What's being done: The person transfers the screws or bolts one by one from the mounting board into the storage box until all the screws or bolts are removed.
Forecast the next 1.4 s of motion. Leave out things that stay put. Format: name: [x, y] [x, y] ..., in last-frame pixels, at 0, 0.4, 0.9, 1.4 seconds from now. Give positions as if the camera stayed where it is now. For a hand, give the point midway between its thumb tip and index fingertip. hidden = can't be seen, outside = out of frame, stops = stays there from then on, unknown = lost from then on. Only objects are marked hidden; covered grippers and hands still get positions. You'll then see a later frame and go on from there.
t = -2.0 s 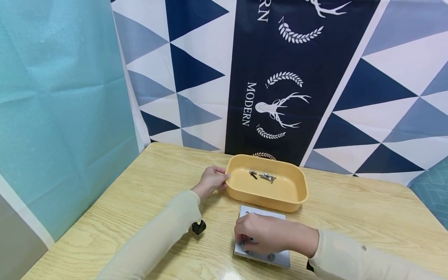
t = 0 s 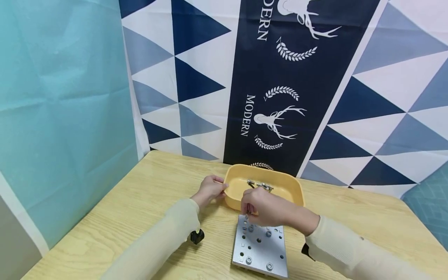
silver socket-head bolt: [247, 218] [260, 196] [262, 193] [263, 191]
right hand: [254, 216] [264, 197] [269, 187] [275, 185]

